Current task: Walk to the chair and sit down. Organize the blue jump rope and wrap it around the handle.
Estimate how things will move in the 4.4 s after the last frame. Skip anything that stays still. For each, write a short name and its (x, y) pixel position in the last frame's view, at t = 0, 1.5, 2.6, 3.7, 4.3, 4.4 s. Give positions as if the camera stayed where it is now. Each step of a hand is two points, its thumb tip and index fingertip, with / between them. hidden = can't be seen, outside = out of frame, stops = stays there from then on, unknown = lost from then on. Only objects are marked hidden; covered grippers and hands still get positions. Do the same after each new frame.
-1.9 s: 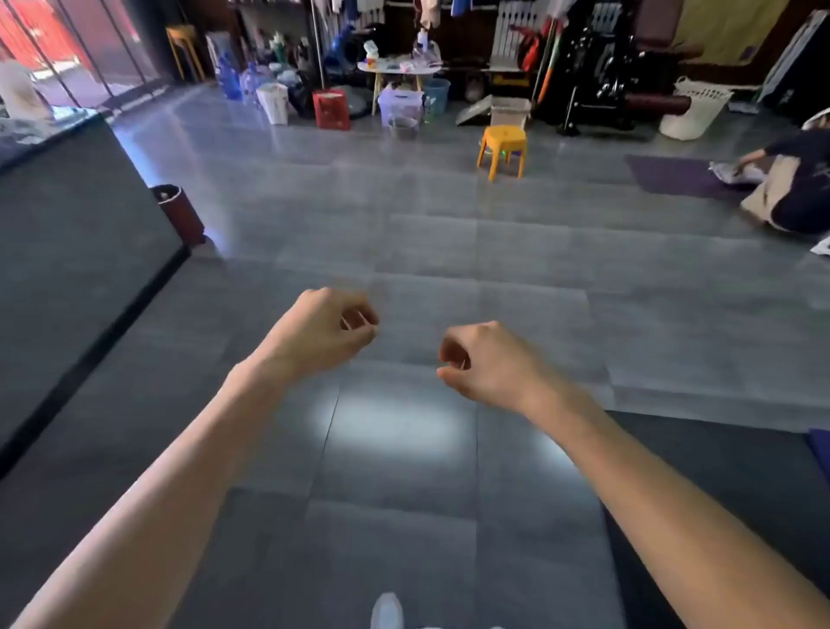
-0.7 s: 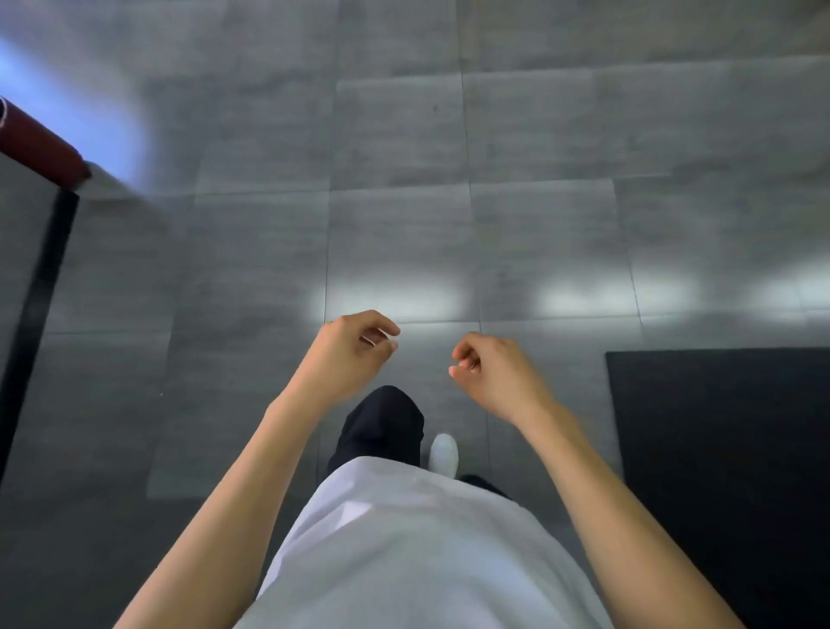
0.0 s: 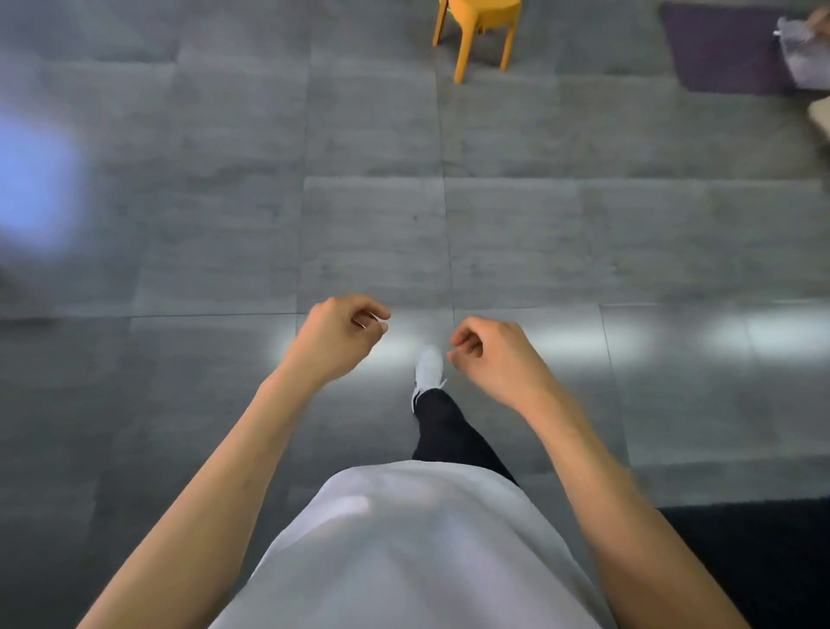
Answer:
left hand: (381, 320)/(389, 319) outside outside outside outside outside
right hand: (452, 351)/(453, 346) outside outside outside outside outside

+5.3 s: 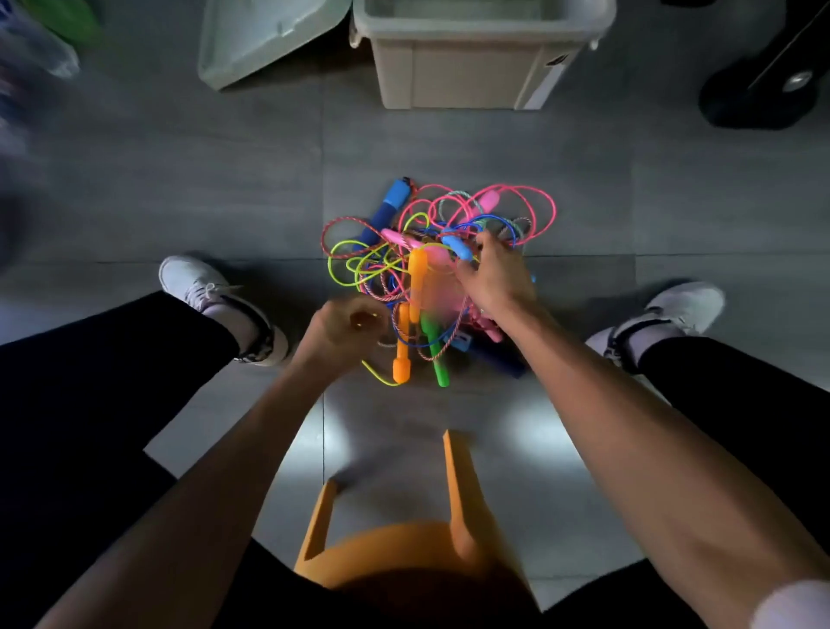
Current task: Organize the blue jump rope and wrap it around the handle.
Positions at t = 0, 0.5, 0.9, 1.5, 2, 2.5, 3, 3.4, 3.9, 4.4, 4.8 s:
light blue jump rope: (460, 246) (479, 253) (483, 296) (397, 256) (332, 245) (383, 207) (311, 180) (377, 185) (375, 185) (382, 180) (288, 156)
left hand: (374, 330)/(388, 325) (397, 297)/(409, 291) (470, 291)/(466, 301) (406, 333)/(448, 286) (332, 238)/(301, 252) (392, 282)/(437, 244) (341, 214)/(344, 228) (428, 285)/(439, 253) (409, 262)/(420, 244) (455, 305)/(455, 209) (326, 188)/(332, 180)
right hand: (464, 259)/(475, 245) (511, 263)/(507, 260) (528, 363)/(548, 357) (485, 310)/(489, 250) (488, 331)/(494, 351) (485, 291)/(506, 343) (505, 310)/(527, 345) (483, 270)/(476, 304) (454, 273)/(473, 314) (511, 237)/(513, 286) (498, 296)/(525, 331)

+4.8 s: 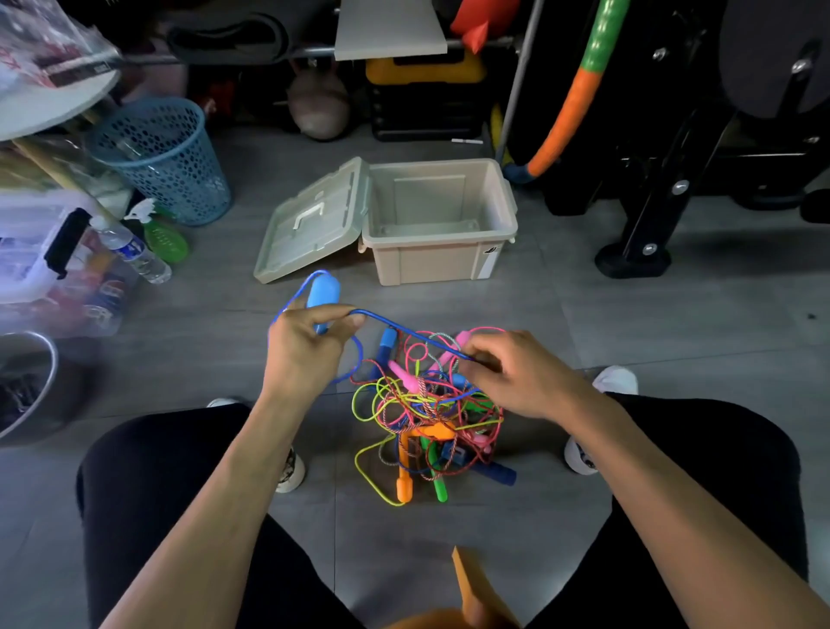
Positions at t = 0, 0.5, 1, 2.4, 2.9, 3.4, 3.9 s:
light blue jump rope: (331, 309) (389, 315) (376, 325) (364, 322) (361, 320) (410, 334) (391, 357)
left hand: (361, 314)/(366, 308) (422, 348)/(428, 326) (414, 365)/(410, 328) (390, 354)/(398, 325) (364, 315)/(375, 319) (440, 362)/(445, 349) (387, 368)/(393, 362)
right hand: (456, 364)/(474, 381) (432, 333)/(444, 355) (447, 340)/(456, 361) (459, 334)/(467, 366) (483, 363)/(498, 381) (449, 360)/(467, 378) (486, 362)/(493, 386)

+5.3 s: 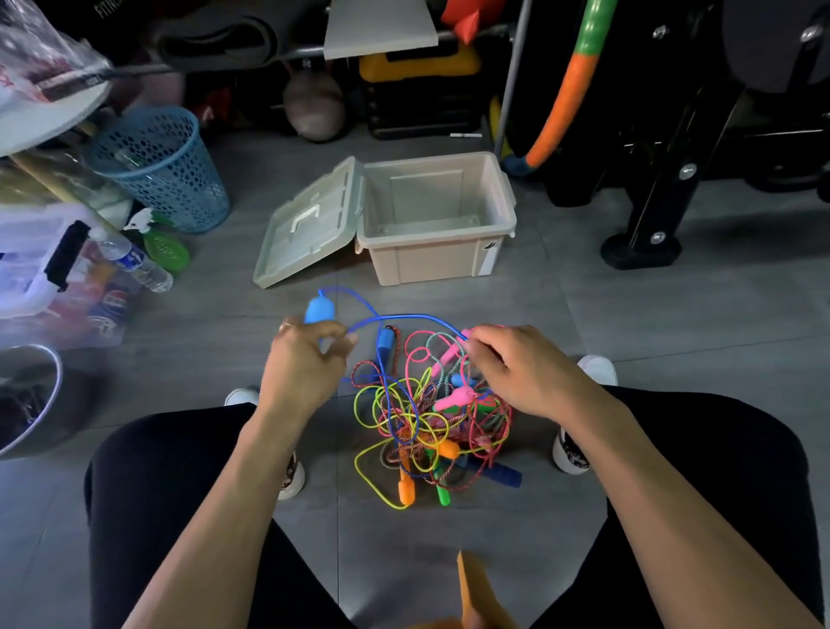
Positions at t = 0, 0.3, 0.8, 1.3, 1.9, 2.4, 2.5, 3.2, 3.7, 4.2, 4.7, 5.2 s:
light blue jump rope: (363, 331) (396, 338) (386, 338) (369, 333) (386, 336) (366, 362) (371, 336) (371, 358) (356, 335) (390, 347) (354, 344) (382, 342)
left hand: (353, 335)/(353, 334) (431, 369)/(429, 344) (421, 376)/(419, 351) (374, 327)/(380, 322) (408, 351)/(412, 344) (374, 364)/(371, 338) (409, 368)/(406, 328) (387, 377)/(387, 352) (358, 316)/(361, 311) (420, 371)/(420, 353) (350, 328)/(357, 327) (408, 357)/(407, 348)
right hand: (469, 340)/(477, 364) (437, 345)/(442, 360) (441, 354)/(456, 373) (460, 357)/(477, 373) (428, 358)/(448, 376) (444, 339)/(452, 371) (428, 350)/(448, 376) (445, 337)/(445, 363) (457, 369)/(468, 389) (433, 361)/(442, 379) (455, 370)/(467, 391) (431, 359)/(448, 375)

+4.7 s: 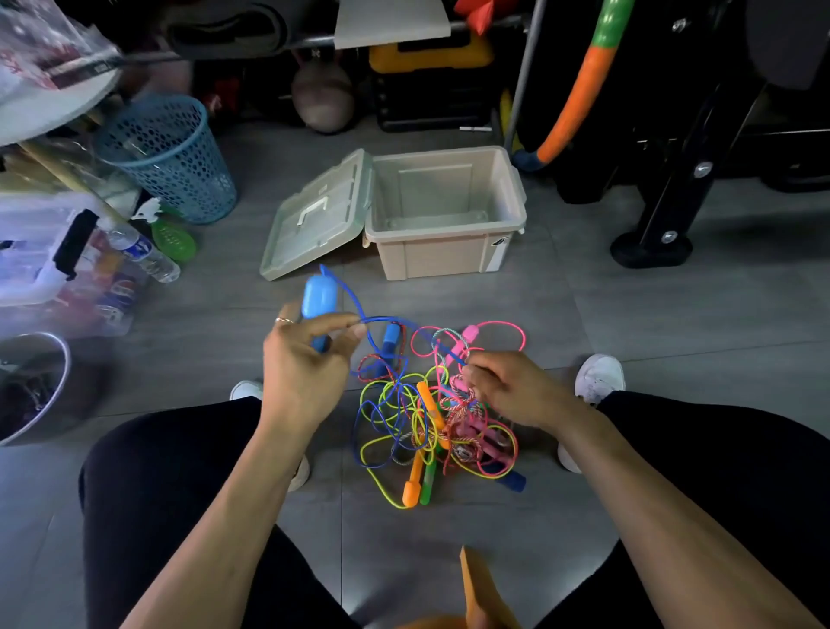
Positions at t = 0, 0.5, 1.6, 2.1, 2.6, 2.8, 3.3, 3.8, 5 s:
light blue jump rope: (363, 340) (392, 338) (405, 355) (405, 363) (433, 387) (443, 386) (447, 370) (451, 380) (411, 345)
left hand: (360, 323)/(367, 322) (418, 354)/(417, 345) (409, 354)/(415, 358) (384, 366)/(399, 348) (416, 364)/(401, 351) (429, 388)/(437, 358) (429, 407)/(444, 378) (460, 421)/(453, 400) (408, 375)/(381, 385)
right hand: (464, 368)/(476, 389) (441, 356)/(458, 373) (473, 393)/(478, 385) (488, 360)/(490, 350) (465, 387)/(472, 391) (457, 390)/(460, 393) (462, 361)/(461, 380) (476, 339)/(472, 333) (469, 317)/(468, 343)

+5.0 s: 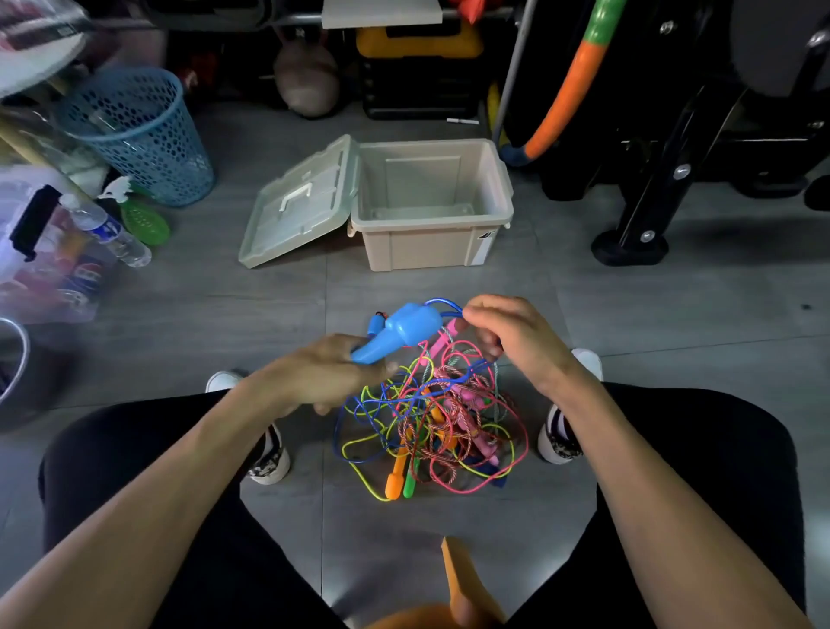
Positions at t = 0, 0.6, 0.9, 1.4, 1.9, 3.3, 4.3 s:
light blue jump rope: (402, 335) (378, 316) (357, 312) (355, 329) (402, 358) (373, 307) (460, 434)
left hand: (399, 365)/(371, 375) (388, 332)/(366, 350) (369, 299)/(368, 326) (369, 304)/(368, 331) (391, 339)/(373, 349) (361, 286)/(365, 324) (463, 455)/(430, 424)
right hand: (462, 307)/(460, 334) (477, 323)/(477, 348) (405, 387)/(409, 390) (396, 415)/(407, 417) (419, 420)/(443, 430) (438, 378)/(447, 401) (446, 370)/(452, 369)

